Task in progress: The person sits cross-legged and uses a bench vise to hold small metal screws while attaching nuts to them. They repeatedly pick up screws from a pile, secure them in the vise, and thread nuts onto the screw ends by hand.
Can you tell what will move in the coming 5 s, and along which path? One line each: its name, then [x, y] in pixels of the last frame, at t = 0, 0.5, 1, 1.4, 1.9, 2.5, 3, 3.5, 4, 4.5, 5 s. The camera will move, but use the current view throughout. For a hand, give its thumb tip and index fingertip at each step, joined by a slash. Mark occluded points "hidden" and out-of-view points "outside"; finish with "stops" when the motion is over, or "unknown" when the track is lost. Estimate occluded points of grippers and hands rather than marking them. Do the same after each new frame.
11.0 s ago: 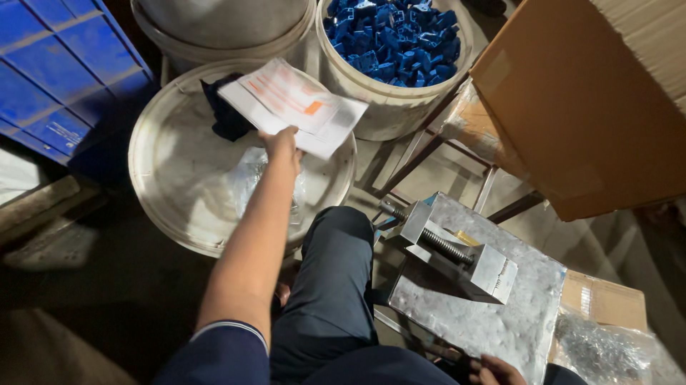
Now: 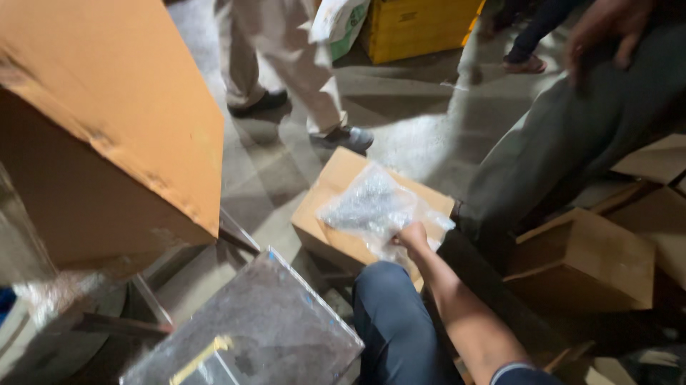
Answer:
handful of small metal screws: hidden [411, 241] [378, 278] [288, 327] [271, 348] [276, 342] stops
right hand: [388, 224]/[386, 222] [405, 231]/[406, 230] [377, 274]/[374, 266] [286, 329]/[284, 319] [275, 340]/[269, 329] [294, 340]/[290, 333] [307, 345]/[294, 338] [275, 372]/[259, 360] outside outside [309, 364]/[303, 357]

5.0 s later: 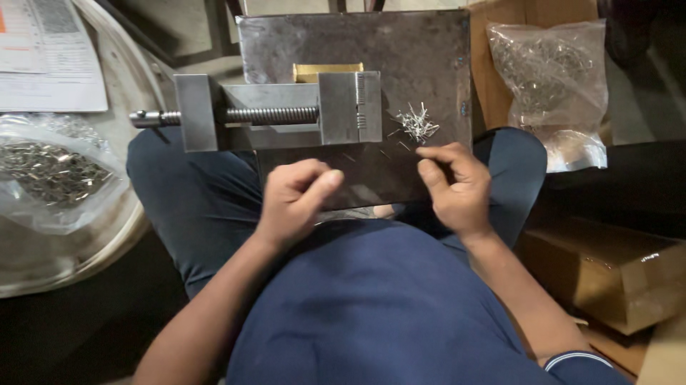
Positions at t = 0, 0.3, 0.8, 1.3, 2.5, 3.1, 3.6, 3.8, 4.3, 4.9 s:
left hand: [337, 175]/[332, 189] [337, 179]/[329, 191] [347, 182]/[343, 177] [355, 165]/[357, 153] [353, 190]/[358, 158] [351, 190]/[355, 157] [353, 191]/[358, 159] [353, 190]/[357, 159] [327, 174]/[324, 177] [345, 185]/[349, 171]
right hand: [419, 163]/[420, 153] [405, 169]/[415, 167] [411, 174]/[414, 171] [356, 168]/[357, 167] [373, 123]/[378, 117] [374, 122]/[377, 117] [373, 138]/[373, 133] [369, 138]/[365, 130] [373, 180]/[372, 171] [371, 178]/[371, 177]

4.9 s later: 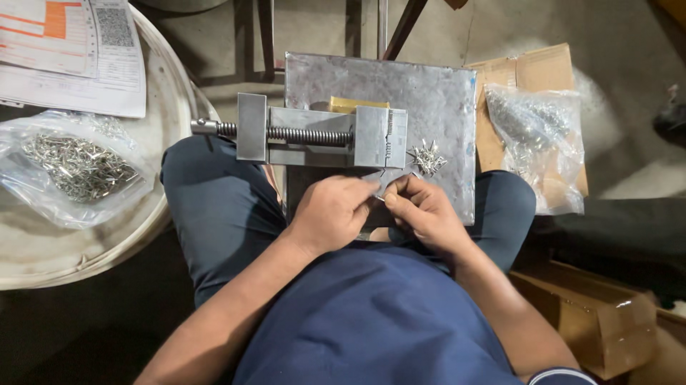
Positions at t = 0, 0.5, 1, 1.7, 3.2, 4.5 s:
thin metal screw: [379, 198] [384, 179] [389, 156] hidden hidden hidden
left hand: [367, 202]/[372, 189] [378, 207]/[375, 192] stops
right hand: [387, 199]/[386, 199] [397, 188]/[402, 182] [399, 157]/[401, 152] [407, 192]/[407, 182] [404, 183]/[407, 180] [437, 170]/[438, 159]

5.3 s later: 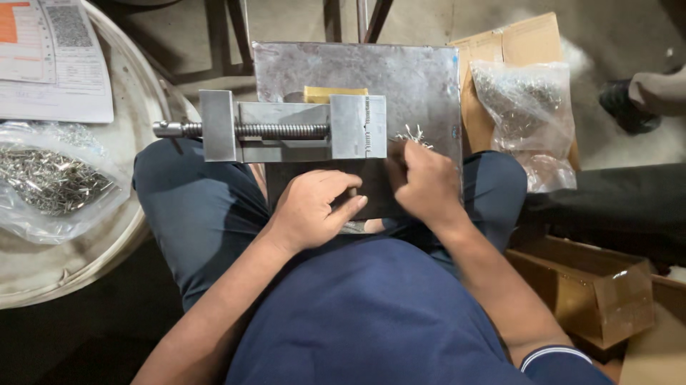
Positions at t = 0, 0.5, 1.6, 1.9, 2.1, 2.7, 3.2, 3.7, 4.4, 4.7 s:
thin metal screw: hidden hidden hidden hidden hidden hidden hidden hidden [367, 191] [373, 159]
left hand: [364, 201]/[358, 183] [356, 199]/[346, 201] [358, 199]/[356, 166] [358, 202]/[357, 178] [361, 205]/[360, 181] [363, 206]/[357, 182] [359, 207]/[358, 183] [360, 208]/[359, 184] [362, 206]/[363, 191] [363, 204]/[360, 176]
right hand: [390, 163]/[395, 159] [372, 191]/[371, 184] [397, 147]/[398, 136] [422, 170]/[423, 162] [411, 175]/[410, 166] [403, 162]/[416, 167] [419, 177]/[416, 166] [400, 168]/[403, 161] [374, 194]/[375, 187] [383, 161]/[387, 157]

